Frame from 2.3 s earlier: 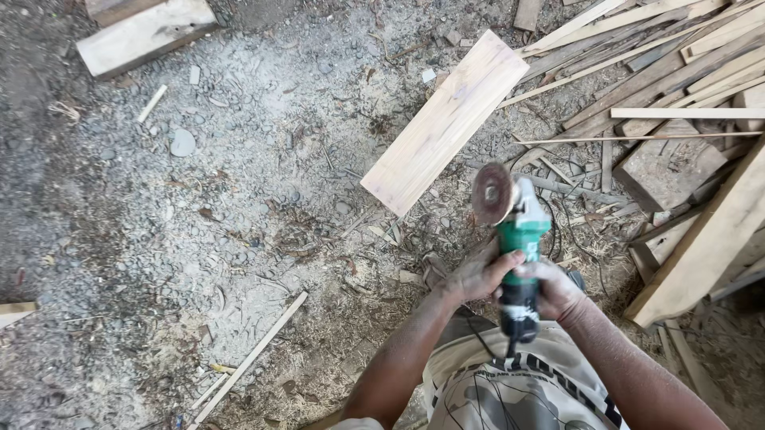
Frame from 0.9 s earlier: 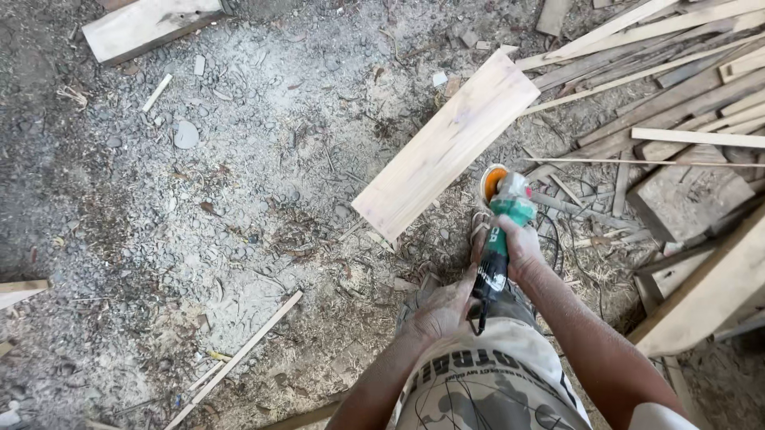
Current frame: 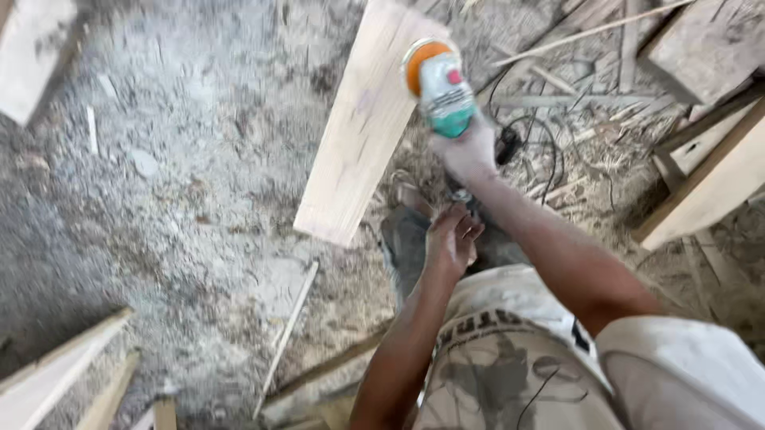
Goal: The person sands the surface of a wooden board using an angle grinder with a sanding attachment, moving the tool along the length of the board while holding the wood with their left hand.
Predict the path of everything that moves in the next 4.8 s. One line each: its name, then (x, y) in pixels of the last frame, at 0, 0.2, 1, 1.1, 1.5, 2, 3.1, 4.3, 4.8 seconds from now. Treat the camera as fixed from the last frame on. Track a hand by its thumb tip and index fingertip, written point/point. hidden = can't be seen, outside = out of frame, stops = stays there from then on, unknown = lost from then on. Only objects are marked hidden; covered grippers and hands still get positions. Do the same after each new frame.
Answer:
green angle grinder with orange sanding disc: (448, 110) (460, 112) (503, 108) (487, 112) (429, 143) (409, 121) (412, 104) (405, 111) (401, 138)
left hand: (459, 212)/(460, 213) (464, 214)/(462, 214) (475, 210)/(477, 210) (475, 216)/(480, 217) (447, 188)/(452, 174) (419, 160)/(431, 146) (420, 149)/(442, 127) (421, 150)/(431, 136) (415, 173)/(439, 147)
right hand: (433, 136)/(445, 110) (448, 136)/(465, 108) (474, 121)/(492, 101) (463, 128)/(480, 108) (418, 164)/(443, 138) (396, 134)/(418, 114) (398, 125)/(425, 100) (389, 129)/(417, 104) (390, 152)/(411, 123)

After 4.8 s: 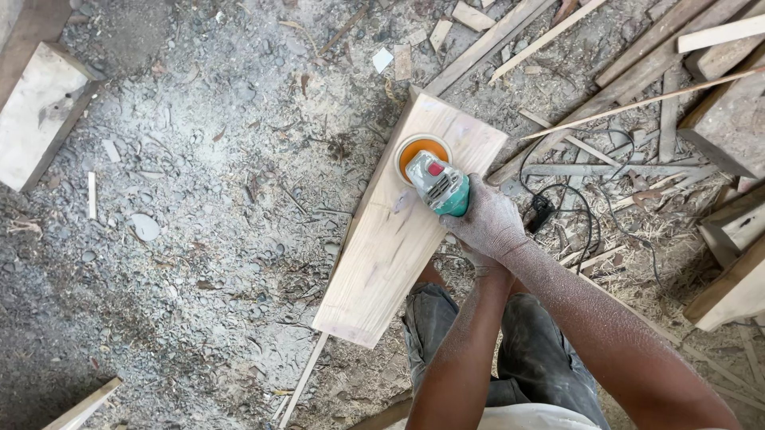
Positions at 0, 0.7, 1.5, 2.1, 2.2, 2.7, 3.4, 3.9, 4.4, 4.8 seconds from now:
green angle grinder with orange sanding disc: (446, 192) (465, 187) (427, 239) (426, 213) (411, 228) (425, 220) (439, 176) (374, 259) (362, 285) (378, 270)
left hand: (454, 223)/(481, 197) (489, 218)/(483, 205) (463, 257)/(488, 235) (455, 238)/(478, 211) (455, 246)/(477, 219) (466, 238)/(487, 214) (457, 208)/(472, 184) (388, 277)/(393, 247) (397, 289)/(404, 250) (409, 279)/(417, 244)
right hand: (444, 220)/(467, 186) (461, 215)/(489, 187) (435, 267)/(453, 229) (419, 245)/(441, 211) (410, 262)/(423, 219) (420, 253)/(435, 215) (420, 213)/(442, 183) (373, 290)/(382, 255) (356, 325)/(358, 290) (373, 309)/(376, 276)

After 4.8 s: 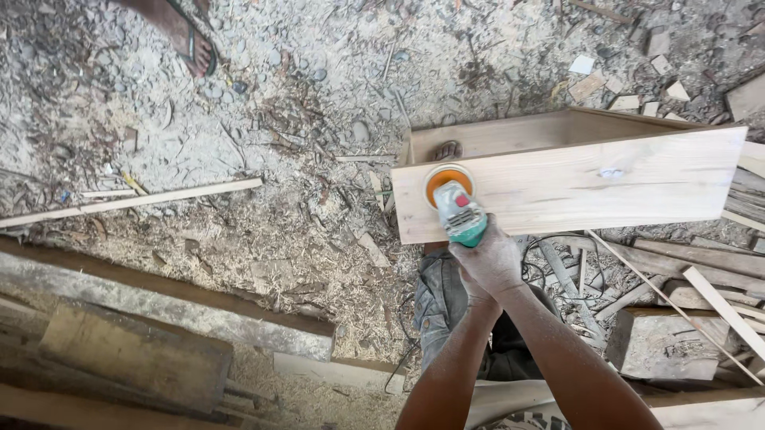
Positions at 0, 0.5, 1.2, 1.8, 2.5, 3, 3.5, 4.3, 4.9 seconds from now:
green angle grinder with orange sanding disc: (463, 219) (544, 223) (432, 216) (542, 206) (593, 210) (533, 219) (655, 238) (529, 261) (454, 264)
pale wooden board box frame: (571, 188) (571, 188) (571, 188) (571, 188) (571, 188) (571, 188) (571, 188) (548, 179) (592, 178)
left hand: (468, 249)/(495, 229) (533, 252)/(532, 245) (434, 238)/(459, 219) (518, 236)/(535, 228) (558, 242)/(553, 229) (521, 251)/(543, 243) (510, 220)/(511, 207) (433, 161)/(430, 157) (449, 165)/(443, 163)
right hand: (452, 245)/(477, 223) (525, 238)/(545, 225) (424, 241)/(452, 220) (533, 221)/(560, 210) (580, 222)/(601, 214) (533, 239)/(560, 226) (627, 243)/(649, 231) (513, 280)/(542, 267) (442, 287)/(470, 273)

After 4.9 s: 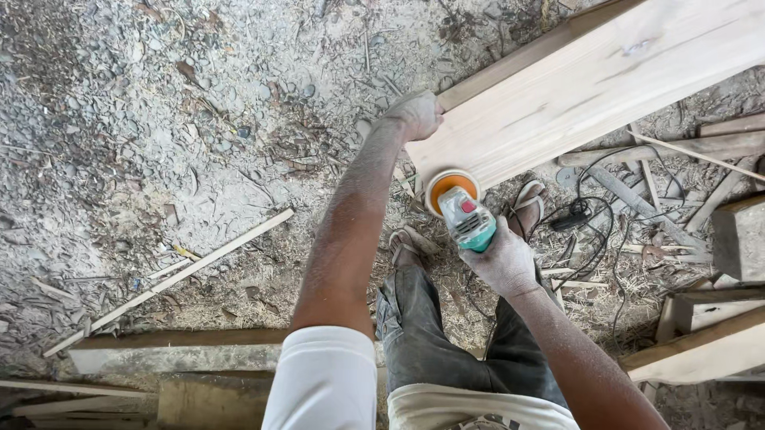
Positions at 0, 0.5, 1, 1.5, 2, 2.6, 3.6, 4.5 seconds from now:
green angle grinder with orange sanding disc: (470, 223) (508, 207) (461, 236) (506, 213) (461, 228) (533, 198) (576, 156) (571, 115)
pale wooden board box frame: (604, 78) (604, 82) (606, 86) (606, 90) (600, 92) (588, 91) (532, 112) (499, 124)
left hand: (438, 121)/(433, 121) (439, 118)/(430, 119) (447, 123)/(439, 126) (447, 126)/(441, 127) (441, 129)/(438, 131) (418, 122)/(416, 122) (373, 136)/(373, 132) (383, 166)/(351, 141)
right hand: (463, 250)/(490, 228) (490, 228)/(517, 207) (457, 261)/(482, 241) (485, 236)/(511, 217) (458, 251)/(484, 228) (513, 221)/(543, 203) (551, 181)/(583, 164) (562, 146)/(601, 125)

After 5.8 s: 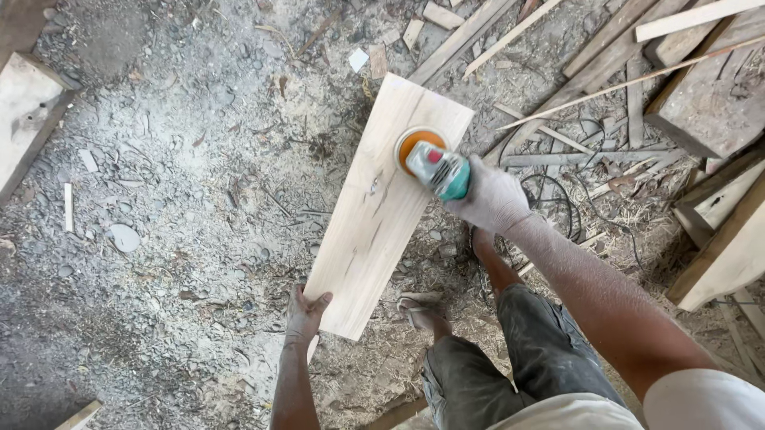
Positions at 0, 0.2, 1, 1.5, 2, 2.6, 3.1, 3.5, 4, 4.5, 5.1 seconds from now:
green angle grinder with orange sanding disc: (445, 172) (462, 167) (403, 249) (448, 137) (427, 145) (402, 164) (439, 92) (411, 136) (447, 114) (469, 111) (393, 207)
pale wooden board box frame: (384, 209) (381, 210) (391, 196) (388, 208) (396, 201) (399, 195) (399, 189) (399, 190) (401, 190) (397, 190) (405, 163)
left hand: (332, 295)/(300, 287) (329, 295)/(292, 288) (319, 282)/(296, 277) (337, 299)/(302, 284) (340, 295)/(302, 282) (341, 293)/(302, 277) (339, 296)/(304, 278) (341, 290)/(303, 273) (343, 290)/(305, 273) (341, 289)/(306, 272) (328, 281)/(303, 255)
right hand: (452, 206)/(471, 172) (463, 201)/(483, 168) (416, 269)/(425, 224) (450, 173)/(471, 132) (436, 181)/(455, 143) (415, 192)/(431, 154) (435, 138)/(447, 101) (414, 171)/(431, 136) (441, 153)/(457, 117) (460, 154)/(477, 120) (405, 238)/(421, 197)

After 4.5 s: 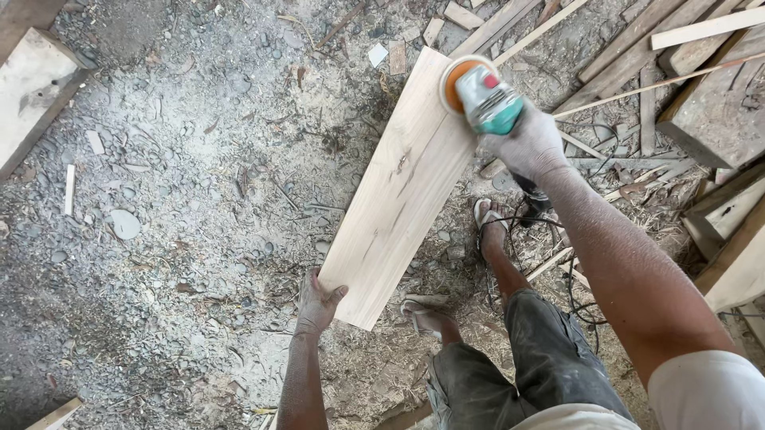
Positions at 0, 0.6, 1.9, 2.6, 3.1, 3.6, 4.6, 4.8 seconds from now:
green angle grinder with orange sanding disc: (494, 105) (412, 199) (404, 171) (486, 127) (409, 228) (361, 290) (377, 277) (380, 280)
pale wooden board box frame: (409, 189) (420, 161) (421, 160) (441, 144) (440, 136) (430, 141) (452, 132) (450, 136)
left hand: (349, 286)/(313, 268) (337, 277)/(312, 250) (335, 282)/(334, 289) (366, 282)/(361, 277) (415, 268)/(381, 268) (373, 270)/(377, 255) (388, 265)/(388, 253) (391, 263)/(391, 252)
right hand: (483, 147)/(500, 115) (423, 231)/(440, 190) (411, 203)/(420, 170) (472, 159)/(483, 127) (410, 259)/(413, 226) (369, 315)/(373, 279) (386, 302)/(390, 268) (390, 305)/(395, 268)

